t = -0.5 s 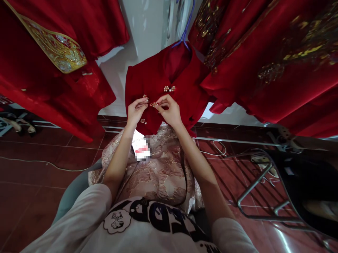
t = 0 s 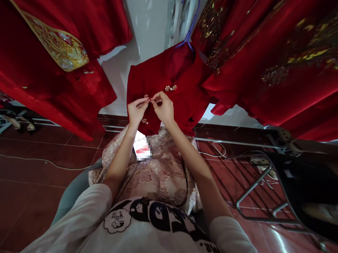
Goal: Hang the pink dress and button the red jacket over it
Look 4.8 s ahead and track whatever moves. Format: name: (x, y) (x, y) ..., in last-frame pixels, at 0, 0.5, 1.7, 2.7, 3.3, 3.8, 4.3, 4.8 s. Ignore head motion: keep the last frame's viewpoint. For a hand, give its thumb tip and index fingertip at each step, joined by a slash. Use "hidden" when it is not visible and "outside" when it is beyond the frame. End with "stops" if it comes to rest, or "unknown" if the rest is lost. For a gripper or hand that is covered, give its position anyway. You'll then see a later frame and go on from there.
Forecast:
left hand: (148, 102)/(149, 98) (146, 108)/(145, 105) (143, 124)/(147, 123) (145, 124)/(149, 123) (144, 123)/(147, 121) (149, 124)/(149, 123) (150, 123)/(149, 122) (150, 121)/(150, 122)
right hand: (151, 98)/(152, 98) (161, 113)/(161, 111) (153, 127)/(157, 128) (151, 123)/(154, 124) (157, 126)/(157, 123) (160, 124)/(158, 122) (166, 121)/(164, 120) (165, 121)/(164, 120)

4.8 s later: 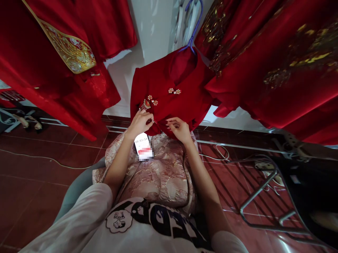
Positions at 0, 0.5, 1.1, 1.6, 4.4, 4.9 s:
red jacket with flower clasps: (171, 93) (171, 94) (171, 94) (172, 94) (179, 88) (131, 116)
pink brocade dress: (158, 168) (158, 168) (158, 168) (158, 168) (159, 152) (160, 151)
left hand: (152, 122)/(152, 123) (153, 118)/(154, 114) (153, 99)/(156, 99) (153, 100)/(156, 100) unknown
right hand: (167, 122)/(167, 121) (167, 123)/(166, 122) (167, 123)/(166, 122) (167, 124)/(165, 123) (222, 85)/(218, 89) (234, 79)/(220, 86)

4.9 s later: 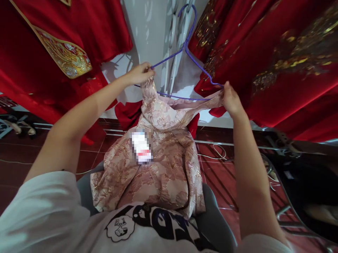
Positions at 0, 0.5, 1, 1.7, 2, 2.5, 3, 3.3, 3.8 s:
left hand: (152, 70)/(151, 72) (139, 92)/(137, 96) (165, 96)/(165, 97) (161, 105)/(165, 107) (161, 104)/(165, 106) (163, 104)/(163, 108) (147, 89)/(145, 92) (131, 84)/(125, 85) (155, 61)/(157, 67)
right hand: (227, 82)/(214, 89) (215, 108)/(211, 109) (220, 100)/(221, 97) (229, 101)/(227, 100) (231, 102)/(228, 100) (225, 85)/(222, 85) (211, 76)/(208, 75) (214, 73)/(210, 76) (208, 77)/(204, 83)

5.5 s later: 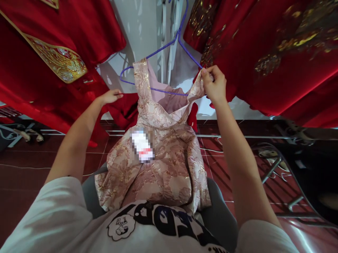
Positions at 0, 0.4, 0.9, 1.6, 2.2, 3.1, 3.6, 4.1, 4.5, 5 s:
red jacket with flower clasps: (127, 110) (126, 96) (146, 93) (142, 86) (162, 78) (165, 84) (165, 91) stops
pink brocade dress: (161, 151) (161, 151) (160, 166) stops
left hand: (127, 96)/(123, 96) (134, 46)/(134, 45) (160, 59)/(156, 59) (157, 55)/(152, 56) (163, 58)/(159, 62) (159, 69)/(158, 71) (163, 79)/(166, 84) (162, 89)/(165, 85) (165, 94)/(166, 89) (169, 93)/(167, 90)
right hand: (202, 66)/(200, 77) (201, 73)/(201, 80) (179, 73)/(188, 80) (178, 87)/(179, 82) (231, 75)/(232, 64) (178, 91)/(180, 90) (164, 100)/(167, 86) (167, 92)/(172, 89) stops

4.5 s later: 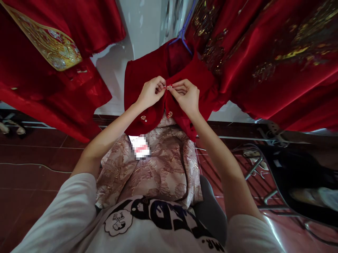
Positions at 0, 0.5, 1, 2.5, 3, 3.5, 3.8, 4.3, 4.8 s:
left hand: (165, 91)/(166, 87) (169, 91)/(167, 88) (169, 93)/(167, 92) (169, 112)/(164, 117) (162, 111)/(162, 111) (151, 106)/(145, 96) (150, 103)/(147, 96) stops
right hand: (167, 87)/(171, 87) (168, 87)/(173, 86) (166, 90)/(175, 88) (169, 116)/(170, 114) (167, 116)/(171, 116) (169, 115)/(170, 114) (157, 104)/(159, 104) (151, 98)/(153, 98) (152, 98)/(154, 98)

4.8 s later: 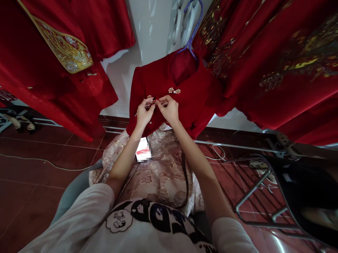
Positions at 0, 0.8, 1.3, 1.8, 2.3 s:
left hand: (153, 105)/(154, 98) (150, 105)/(152, 102) (149, 125)/(154, 121) stops
right hand: (157, 101)/(159, 102) (156, 104)/(153, 103) (172, 126)/(169, 121) (162, 127)/(168, 127) (151, 123)/(157, 120)

